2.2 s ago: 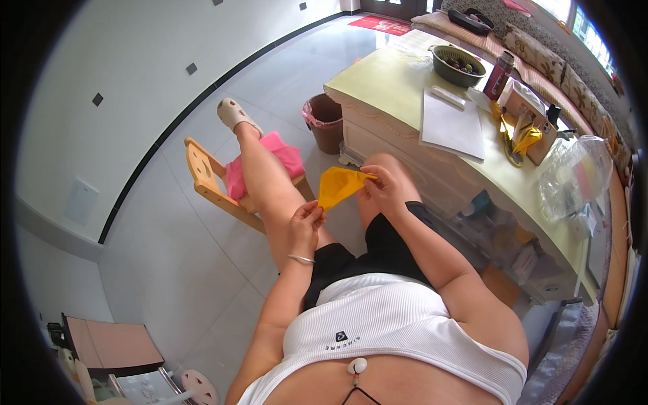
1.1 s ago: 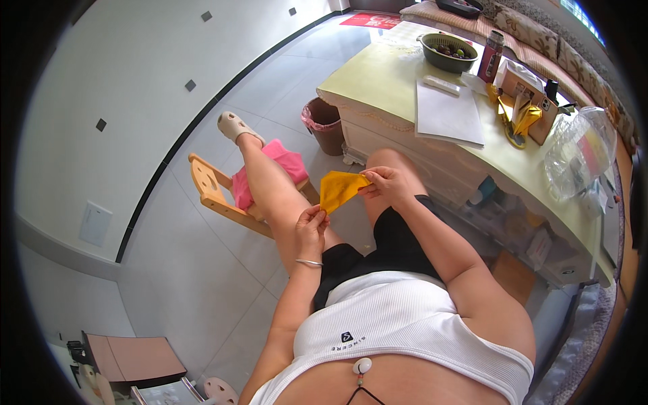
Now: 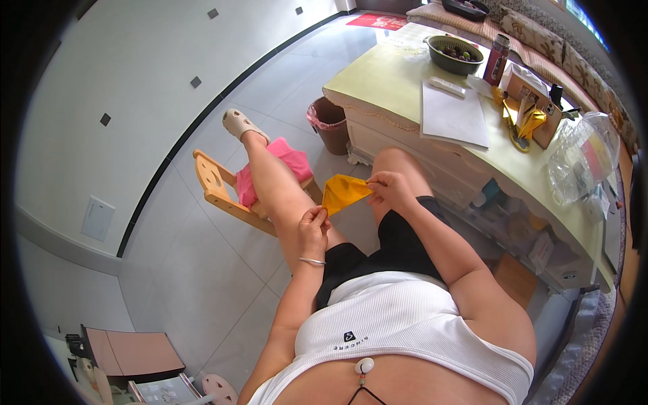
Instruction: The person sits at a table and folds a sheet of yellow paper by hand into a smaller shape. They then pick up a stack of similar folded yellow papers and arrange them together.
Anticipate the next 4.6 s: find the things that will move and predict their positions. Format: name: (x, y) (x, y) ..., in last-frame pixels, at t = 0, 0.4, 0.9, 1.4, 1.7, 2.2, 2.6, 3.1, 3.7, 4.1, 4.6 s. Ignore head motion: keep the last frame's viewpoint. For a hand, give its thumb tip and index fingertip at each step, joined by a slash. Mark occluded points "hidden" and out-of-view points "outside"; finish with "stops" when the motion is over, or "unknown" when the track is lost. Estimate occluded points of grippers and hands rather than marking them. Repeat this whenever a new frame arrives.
folded golden yellow paper: (343, 191) (345, 190) (345, 190) (344, 191) (343, 193) (345, 193) (344, 191) (347, 204) (351, 203) stops

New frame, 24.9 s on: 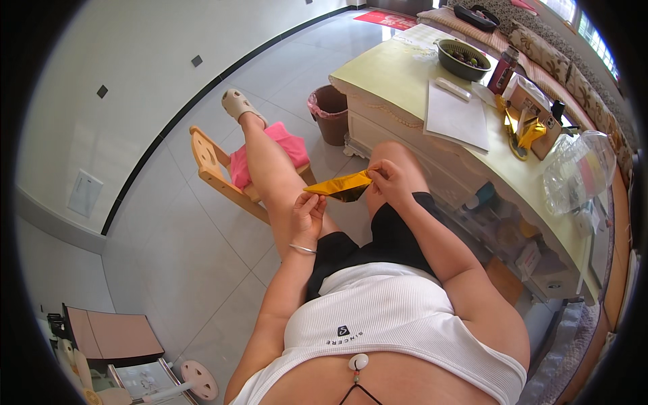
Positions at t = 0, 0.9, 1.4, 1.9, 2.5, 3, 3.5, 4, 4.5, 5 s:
left hand: (313, 196)/(310, 193) (313, 195)/(310, 194) (314, 195)/(313, 195) (310, 198)/(318, 192) (310, 194)/(317, 190) (310, 193)/(319, 191) (313, 193)/(321, 189) (316, 194)/(323, 190) (315, 193)/(316, 190) (309, 192)/(310, 190)

